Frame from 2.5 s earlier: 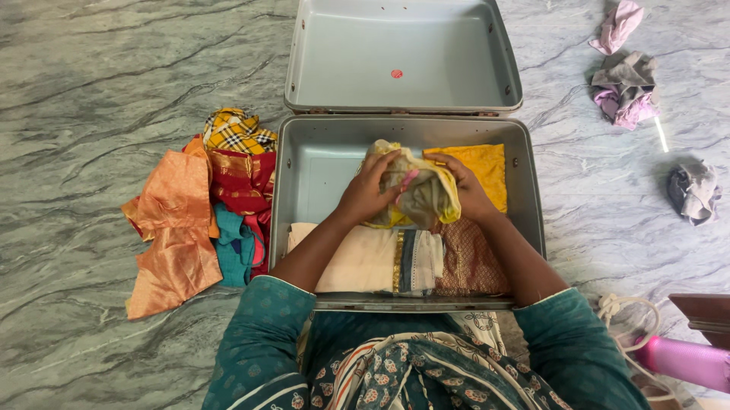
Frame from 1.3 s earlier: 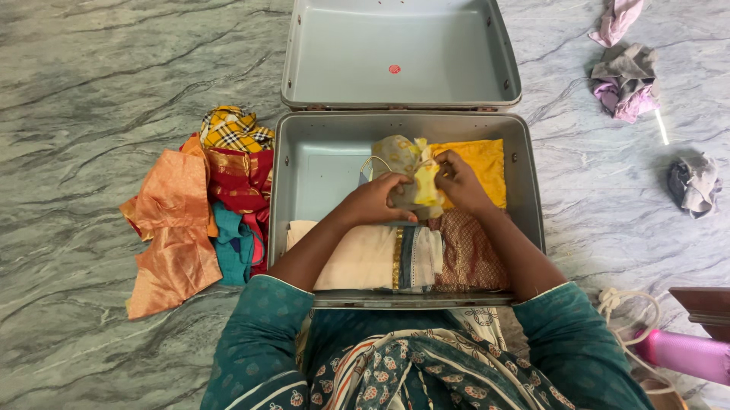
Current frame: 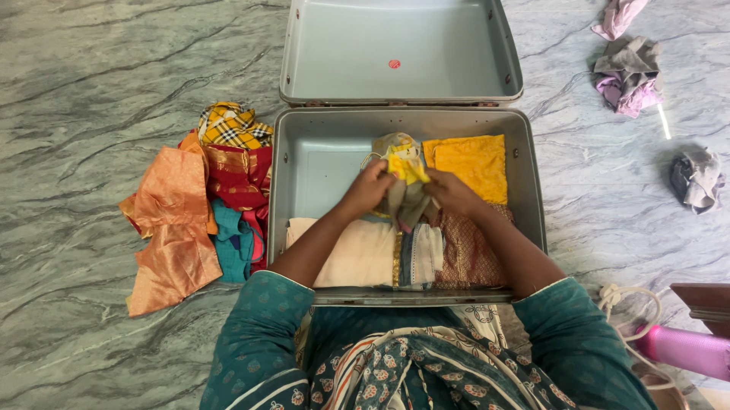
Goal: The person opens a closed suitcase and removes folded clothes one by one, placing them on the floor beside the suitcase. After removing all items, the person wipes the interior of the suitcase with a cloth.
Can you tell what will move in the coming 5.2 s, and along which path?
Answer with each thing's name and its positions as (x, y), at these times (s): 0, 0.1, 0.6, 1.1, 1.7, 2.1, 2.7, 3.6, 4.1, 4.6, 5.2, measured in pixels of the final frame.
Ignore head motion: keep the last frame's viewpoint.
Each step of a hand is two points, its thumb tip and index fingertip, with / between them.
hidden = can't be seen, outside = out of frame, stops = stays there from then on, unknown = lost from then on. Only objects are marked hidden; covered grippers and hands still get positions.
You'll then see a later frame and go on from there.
grey and yellow patterned blouse: (404, 182) (403, 176) (427, 146) (410, 156) (400, 165) (395, 179) (418, 190) (216, 180) stops
left hand: (395, 173)/(392, 175) (378, 157)/(380, 157) (319, 141)/(318, 124) (350, 140)/(346, 138) (358, 201)/(351, 176) (373, 191)/(374, 182) (411, 199)/(407, 152) (341, 151)/(327, 110) (393, 220)/(393, 191) (352, 164)/(341, 159) (309, 152)/(310, 142)
right hand: (424, 187)/(414, 176) (439, 168)/(431, 162) (505, 136)/(507, 125) (466, 145)/(475, 132) (456, 189)/(467, 174) (438, 185)/(435, 177) (431, 183)/(427, 166) (433, 169)/(439, 155) (433, 181)/(437, 167) (430, 181)/(432, 172) (366, 212)/(365, 207)

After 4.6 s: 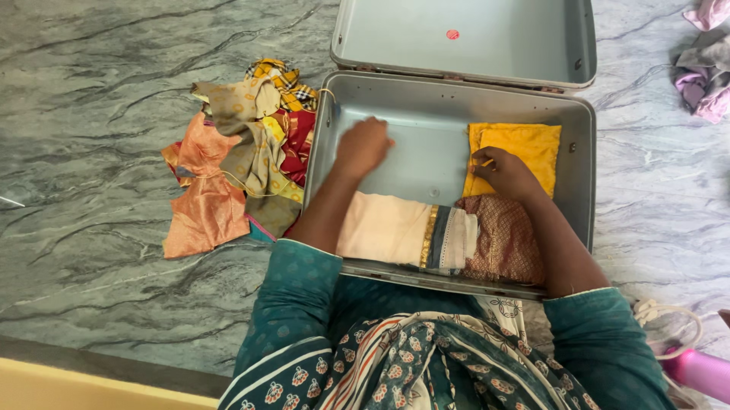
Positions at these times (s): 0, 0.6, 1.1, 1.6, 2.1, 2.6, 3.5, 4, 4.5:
left hand: (393, 143)/(382, 136) (350, 125)/(352, 114) (355, 128)/(354, 114) (362, 130)/(361, 115) (390, 140)/(388, 126) (431, 167)/(430, 150) (421, 145)/(430, 126) (402, 168)/(411, 167) (408, 150)/(409, 155)
right hand: (471, 170)/(474, 160) (400, 194)/(399, 188) (357, 191)/(352, 184) (366, 173)/(361, 169) (698, 135)/(728, 104) (490, 143)/(500, 142) (486, 163)/(494, 162) (489, 160)/(495, 158) (493, 159)/(506, 152)

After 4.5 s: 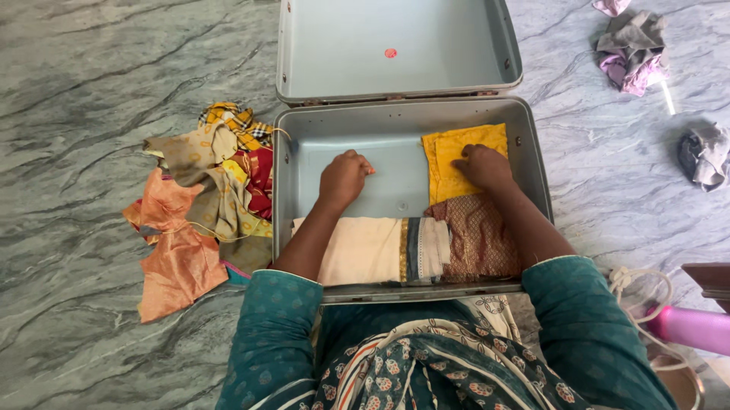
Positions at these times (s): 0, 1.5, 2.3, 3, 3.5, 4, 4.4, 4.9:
golden yellow blouse: (459, 157) (388, 137) (405, 150) (423, 180) (348, 124) (181, 192) stops
left hand: (367, 168)/(369, 173) (316, 142)/(334, 133) (318, 141)/(341, 132) (410, 206)/(389, 143) (341, 145)/(314, 117) (280, 134)/(255, 112) (362, 177)/(352, 171) (361, 176)/(355, 156)
right hand: (452, 162)/(464, 153) (449, 137)/(443, 134) (489, 122)/(476, 108) (438, 173)/(434, 158) (447, 147)/(447, 131) (446, 144)/(446, 138) (414, 230)/(402, 206) (407, 270)/(389, 255)

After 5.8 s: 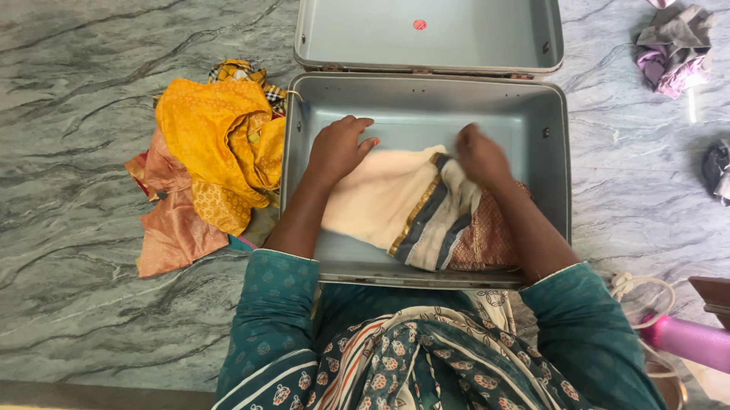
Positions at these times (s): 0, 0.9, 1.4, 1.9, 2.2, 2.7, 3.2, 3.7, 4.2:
cream cloth with blue and gold border: (397, 205) (391, 195) (397, 208) (269, 93) (179, 151) (185, 181) stops
maroon and gold brocade blouse: (488, 236) (488, 236) (488, 236) (488, 236) (488, 236) (488, 236) (488, 236) (469, 231) (434, 127)
left hand: (377, 142)/(371, 123) (405, 225)/(399, 151) (409, 211)/(420, 162) (254, 113)/(240, 74) (188, 123)/(159, 92) (307, 91)/(306, 90) (330, 105)/(307, 80) (398, 181)/(393, 164) (354, 122)/(358, 92)
right hand: (458, 142)/(465, 141) (430, 187)/(435, 161) (438, 179)/(441, 155) (446, 153)/(455, 133) (434, 161)/(440, 143) (426, 173)/(428, 153) (443, 181)/(450, 155) (466, 207)/(464, 195) (470, 173)/(456, 164)

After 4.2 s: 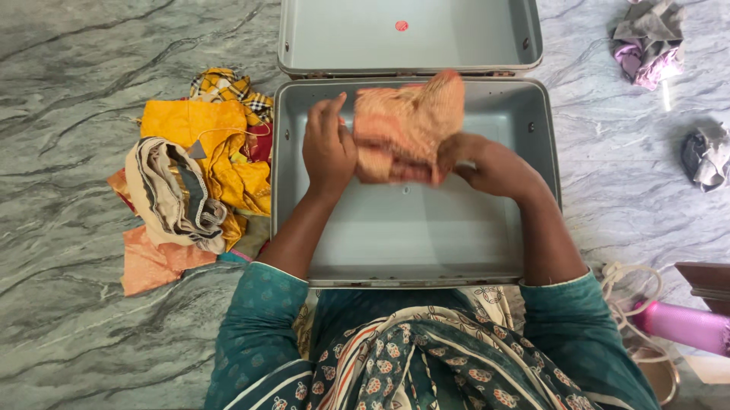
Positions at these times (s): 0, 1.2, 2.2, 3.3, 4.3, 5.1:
maroon and gold brocade blouse: (407, 131) (399, 158) (412, 157) (417, 188) (394, 177) (216, 153)
left hand: (341, 126)/(343, 96) (411, 184)/(407, 145) (395, 205)/(393, 180) (394, 238)/(407, 233) (383, 164)/(382, 148) (281, 142)/(241, 109)
right hand: (458, 171)/(445, 164) (460, 155)/(468, 121) (436, 162)/(439, 132) (446, 166)/(463, 120) (438, 160)/(432, 139) (424, 171)/(427, 151)

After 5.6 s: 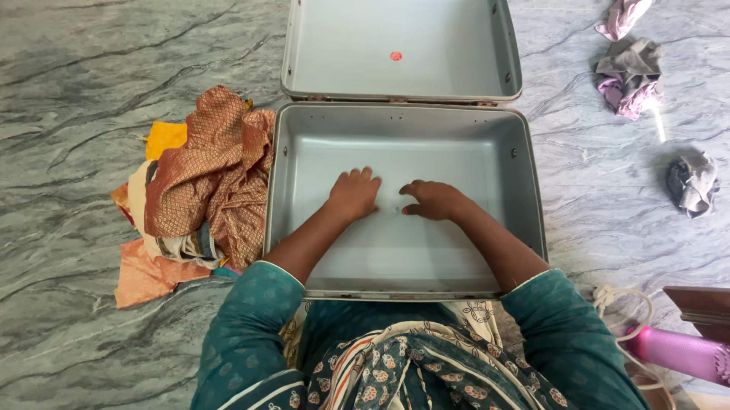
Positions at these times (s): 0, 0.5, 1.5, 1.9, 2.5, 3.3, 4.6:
maroon and gold brocade blouse: (217, 177) (217, 177) (217, 177) (217, 177) (217, 177) (212, 170) (450, 163)
left hand: (375, 211)/(375, 184) (366, 201)/(361, 183) (370, 170)/(366, 164) (366, 166)/(361, 160) (371, 164)/(364, 156) (259, 166)/(250, 143) (375, 173)/(371, 150)
right hand: (406, 212)/(404, 193) (446, 182)/(454, 161) (379, 231)/(380, 194) (379, 230)/(381, 193) (575, 138)/(611, 115) (419, 172)/(426, 169) (462, 150)/(461, 134)

